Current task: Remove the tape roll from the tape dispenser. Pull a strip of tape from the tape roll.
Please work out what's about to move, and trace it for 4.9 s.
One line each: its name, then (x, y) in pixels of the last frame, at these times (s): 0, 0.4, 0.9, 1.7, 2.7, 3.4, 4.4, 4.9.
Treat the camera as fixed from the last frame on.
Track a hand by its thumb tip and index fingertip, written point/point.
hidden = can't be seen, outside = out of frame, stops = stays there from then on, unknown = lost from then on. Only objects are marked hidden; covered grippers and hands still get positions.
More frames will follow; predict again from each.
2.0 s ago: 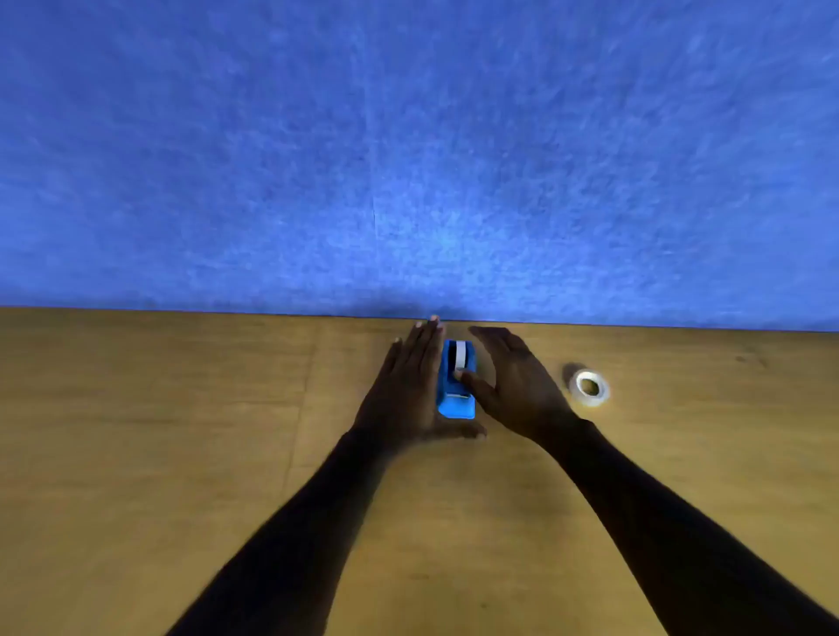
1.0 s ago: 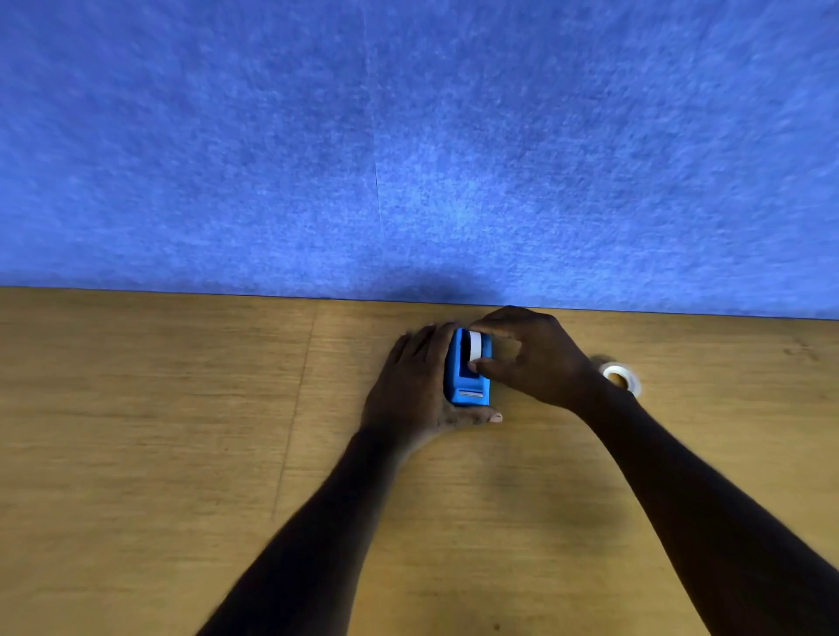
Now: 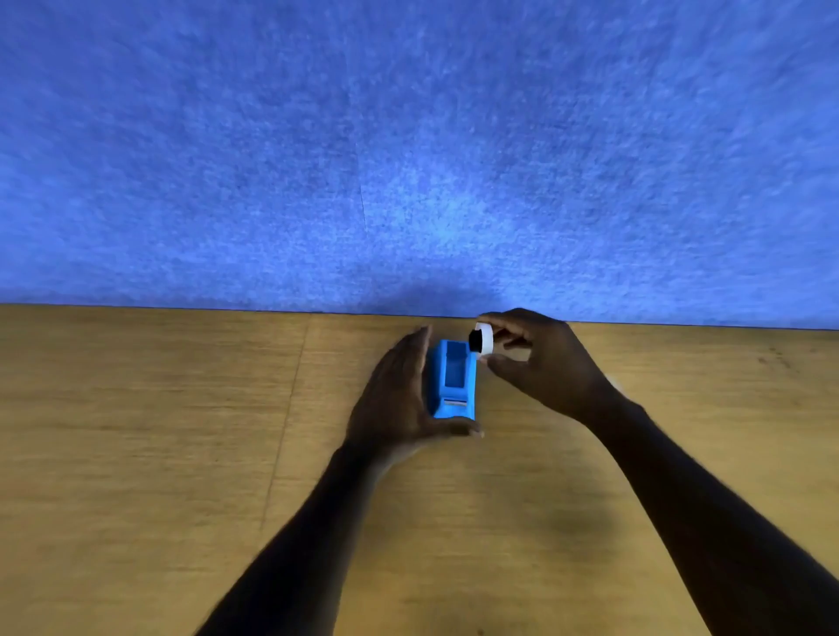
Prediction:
thin white tape roll: (484, 340) (523, 354) (546, 351) (576, 359) (581, 358) (577, 352) (576, 361) (590, 359)
black dispenser spindle: (476, 341) (514, 355) (542, 352) (572, 360) (578, 359) (576, 351) (574, 362) (598, 353)
left hand: (486, 426)/(426, 323) (472, 343)/(477, 319) (526, 359)/(528, 341) (559, 366)/(556, 343) (559, 363)/(548, 338) (558, 350)/(555, 325) (593, 374)/(586, 346) (602, 371)/(600, 349)
right hand: (480, 359)/(476, 316) (517, 374)/(520, 338) (552, 366)/(536, 341) (581, 352)/(556, 353) (591, 355)/(572, 340) (589, 344)/(574, 334) (588, 356)/(569, 349) (601, 359)/(576, 349)

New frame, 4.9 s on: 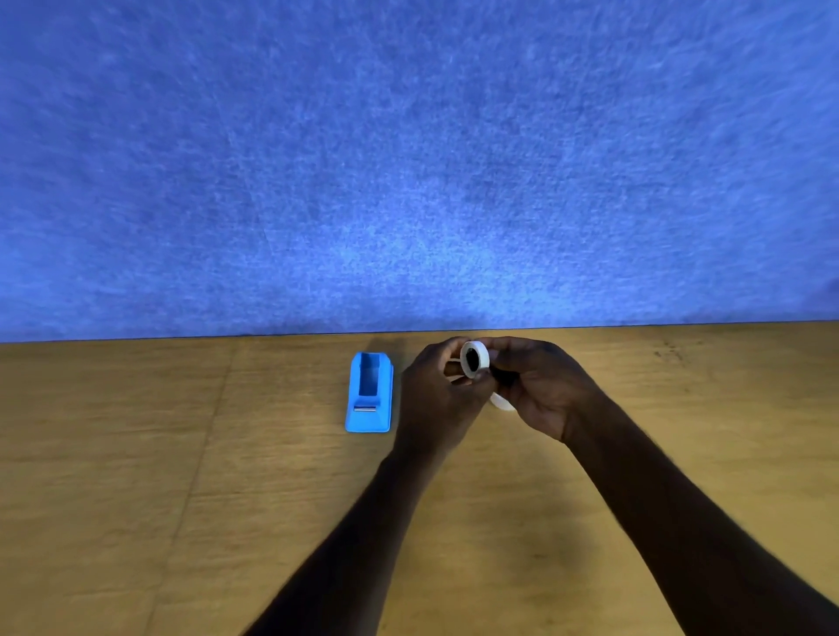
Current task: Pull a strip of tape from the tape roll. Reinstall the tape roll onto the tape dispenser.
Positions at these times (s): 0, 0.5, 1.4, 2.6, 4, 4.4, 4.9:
thin white tape roll: (475, 358) (457, 365) hidden hidden hidden hidden hidden
thicker white tape roll: (502, 400) (502, 400) (502, 400) (492, 347) (464, 357) (404, 354) (371, 363)
black dispenser spindle: (487, 353) (510, 345) (484, 348) (482, 346) (456, 358) (400, 353) (367, 362)
left hand: (488, 368)/(484, 348) (454, 366)/(441, 356) (486, 348)/(483, 336) (478, 352)/(470, 334) (452, 356)/(454, 340) (349, 378)/(330, 334) (388, 431)/(353, 335)
right hand: (491, 359)/(469, 350) (522, 347)/(506, 335) (509, 347)/(505, 347) (489, 363)/(478, 342) (460, 365)/(446, 353) (398, 371)/(397, 342) (367, 379)/(367, 341)

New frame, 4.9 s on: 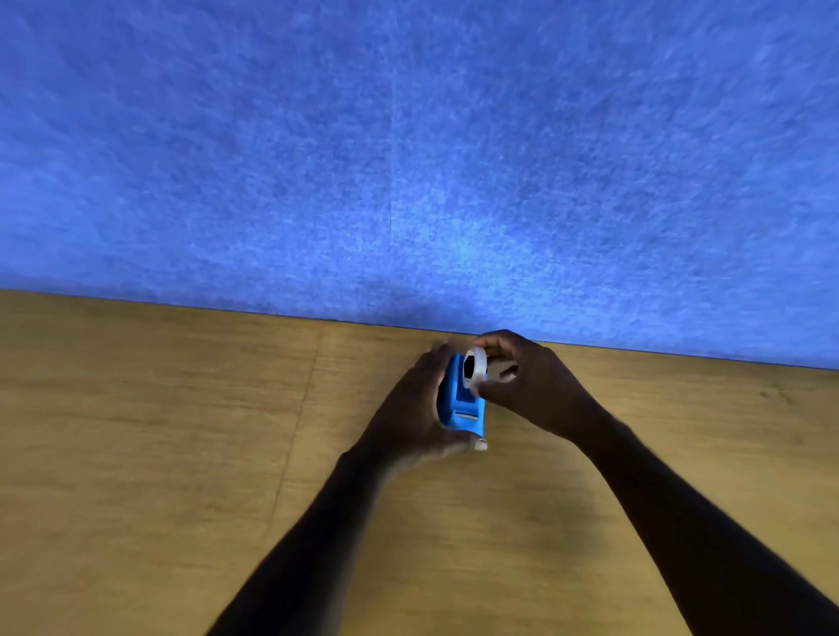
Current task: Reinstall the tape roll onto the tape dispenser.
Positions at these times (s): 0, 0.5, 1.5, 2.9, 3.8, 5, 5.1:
left hand: (489, 443)/(453, 336) (480, 437)/(455, 343) (474, 399)/(454, 343) (467, 375)/(461, 345) (467, 378)/(470, 341) (434, 381)/(449, 347) (436, 380)/(450, 348)
right hand: (469, 385)/(470, 344) (468, 391)/(463, 353) (468, 361)/(465, 355) (470, 353)/(458, 344) (483, 336)/(461, 328) (468, 403)/(457, 369) (463, 414)/(452, 380)

